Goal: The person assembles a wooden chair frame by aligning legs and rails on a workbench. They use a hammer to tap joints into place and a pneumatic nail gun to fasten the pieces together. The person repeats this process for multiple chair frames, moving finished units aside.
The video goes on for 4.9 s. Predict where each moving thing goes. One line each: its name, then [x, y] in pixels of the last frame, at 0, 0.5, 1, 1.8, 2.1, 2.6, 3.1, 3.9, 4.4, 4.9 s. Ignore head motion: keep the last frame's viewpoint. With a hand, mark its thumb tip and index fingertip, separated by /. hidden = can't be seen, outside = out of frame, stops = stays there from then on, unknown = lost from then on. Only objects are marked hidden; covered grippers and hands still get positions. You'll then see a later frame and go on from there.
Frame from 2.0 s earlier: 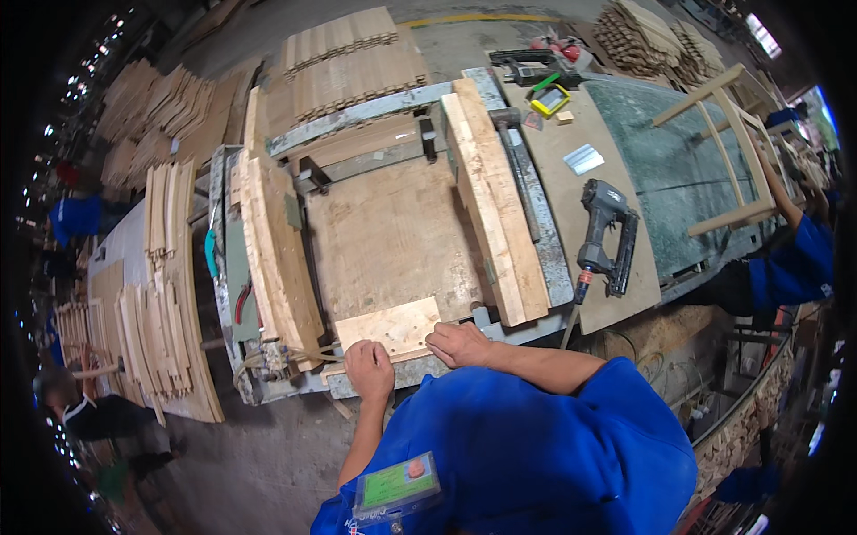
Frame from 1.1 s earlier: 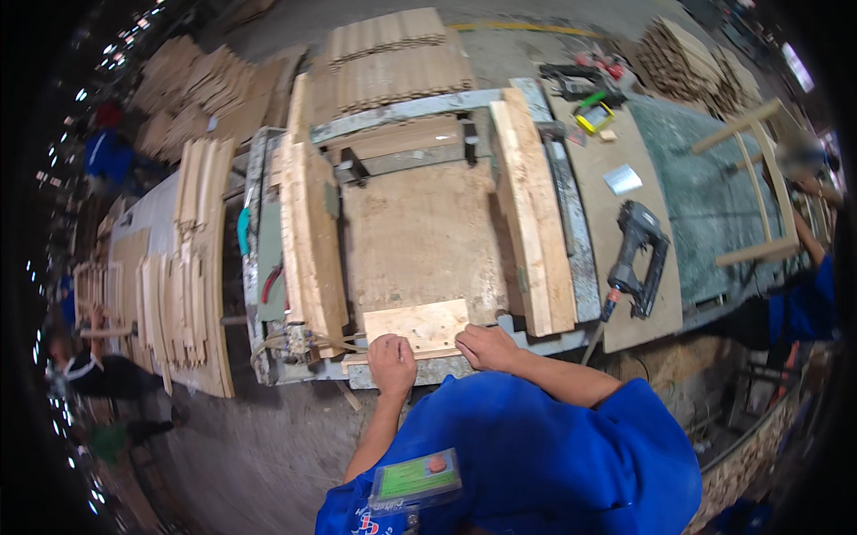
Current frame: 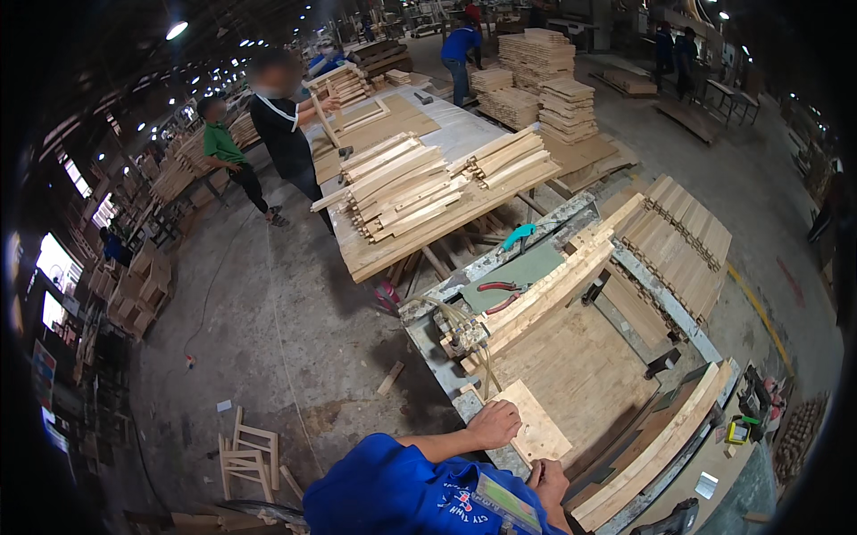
left hand: [522, 425]/[519, 423] [520, 426]/[518, 423] [521, 427]/[518, 424] [523, 424]/[520, 422] [525, 427]/[520, 423] [477, 434]/[474, 431] [344, 469]/[344, 468] [365, 425]/[363, 425] [415, 435]/[415, 437] [495, 413]/[496, 411]
right hand: [538, 464]/[538, 463] [539, 465]/[539, 463] [534, 463]/[536, 461] [533, 459]/[535, 458] [535, 456]/[536, 457] [532, 446]/[538, 444] [516, 438]/[526, 433] [510, 443]/[518, 440] [509, 453]/[526, 440] [587, 469]/[616, 459]

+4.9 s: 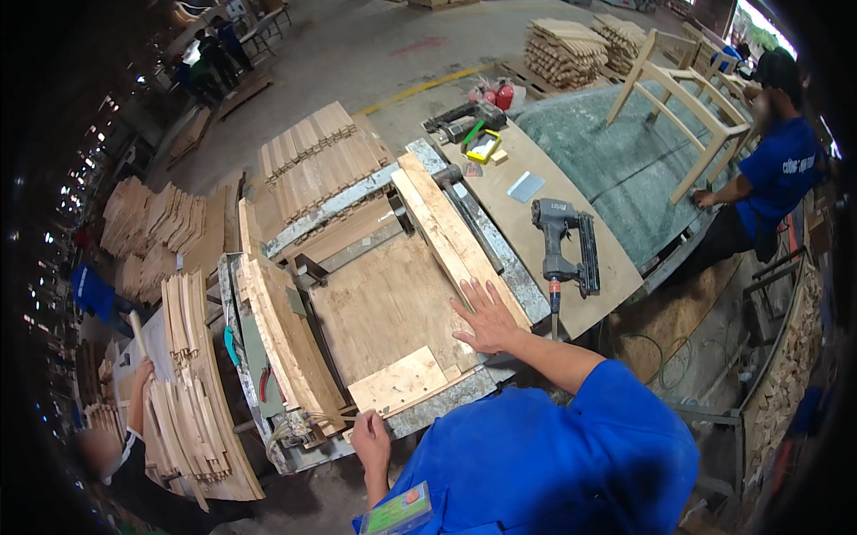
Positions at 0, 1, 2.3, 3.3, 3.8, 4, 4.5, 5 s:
left hand: [375, 418]/[375, 416] [394, 396]/[390, 392] [410, 344]/[419, 330] [411, 345]/[414, 335] [404, 337]/[407, 324] [411, 339]/[407, 321] [405, 341]/[408, 328] [397, 337]/[407, 328]
right hand: [454, 334]/[453, 300] [459, 335]/[457, 306] [421, 379]/[409, 365] [418, 417]/[415, 408] [483, 275]/[425, 282] [476, 254]/[421, 249] unknown

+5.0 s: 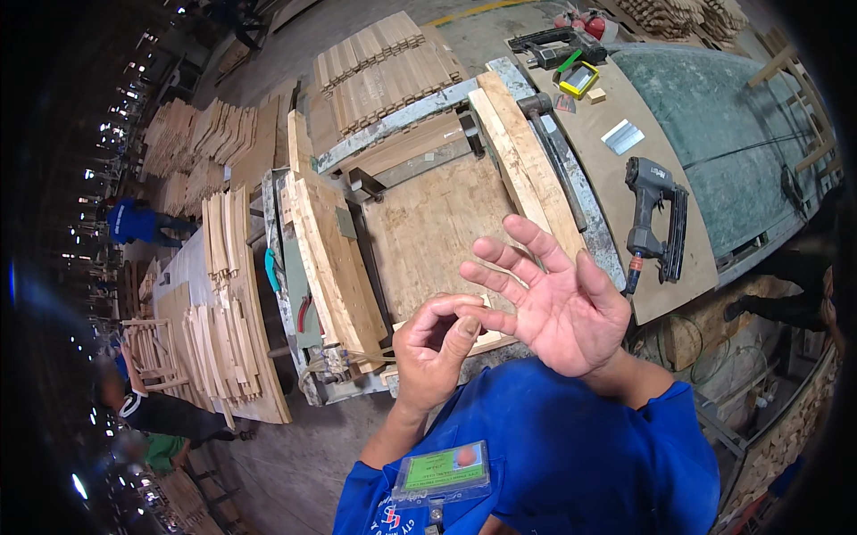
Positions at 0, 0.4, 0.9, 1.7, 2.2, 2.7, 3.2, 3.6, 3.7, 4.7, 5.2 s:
left hand: [464, 318]/[476, 302] [464, 324]/[474, 303] [465, 327]/[472, 305] [424, 347]/[421, 342] [416, 353]/[416, 354] [419, 351]/[418, 350] [433, 355]/[433, 359] stops

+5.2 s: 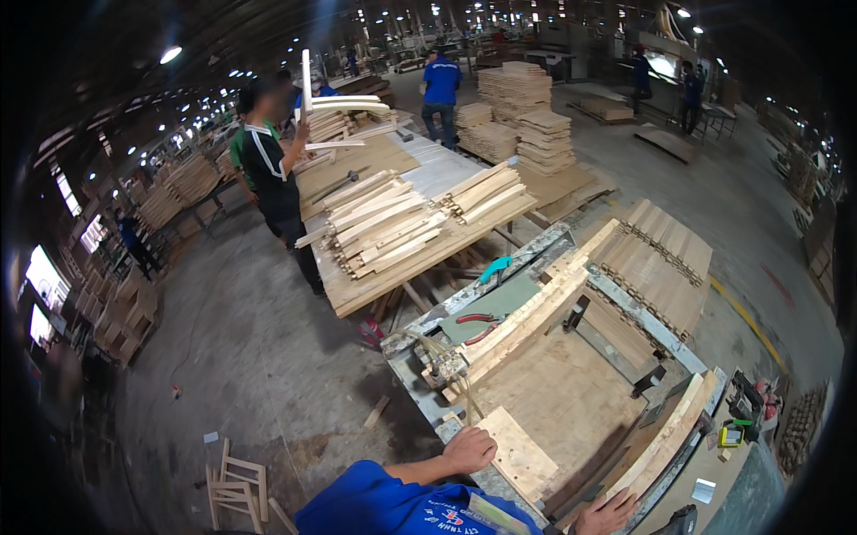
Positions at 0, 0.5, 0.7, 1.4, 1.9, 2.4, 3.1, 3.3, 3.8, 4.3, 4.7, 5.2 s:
left hand: [498, 447]/[494, 448] [423, 414]/[423, 404] [448, 404]/[448, 395] [472, 402]/[471, 395] [473, 401]/[471, 395] [475, 402]/[470, 396] [475, 402]/[468, 398] [475, 403]/[468, 399] [472, 412]/[463, 408] [504, 437]/[500, 435] [510, 439]/[502, 440] [512, 438]/[502, 440]

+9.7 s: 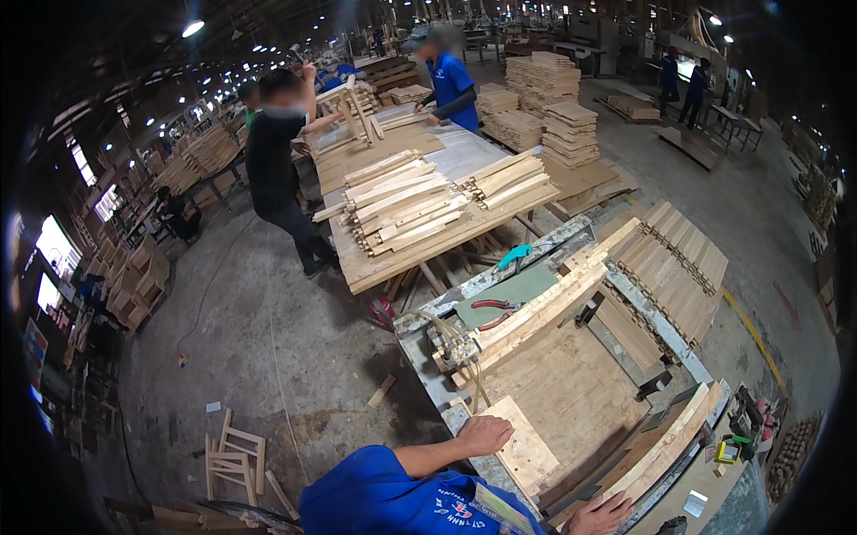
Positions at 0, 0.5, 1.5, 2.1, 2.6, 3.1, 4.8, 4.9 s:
wooden chair frame: [343, 115] [343, 115] [343, 115] [343, 115] [343, 115] [343, 115] [208, 199] [210, 196]
left hand: [514, 431]/[506, 431] [515, 430]/[506, 431] [513, 431]/[506, 431] [515, 431]/[507, 431] [515, 430]/[507, 430] [509, 432]/[505, 431] [228, 458]/[232, 461] [212, 454]/[216, 458]
right hand: [600, 495]/[626, 490] [601, 495]/[626, 490] [601, 495]/[625, 491] [601, 495]/[626, 490] [600, 495]/[624, 490] [619, 478]/[607, 487] [150, 255]/[157, 242] [150, 250]/[158, 237]

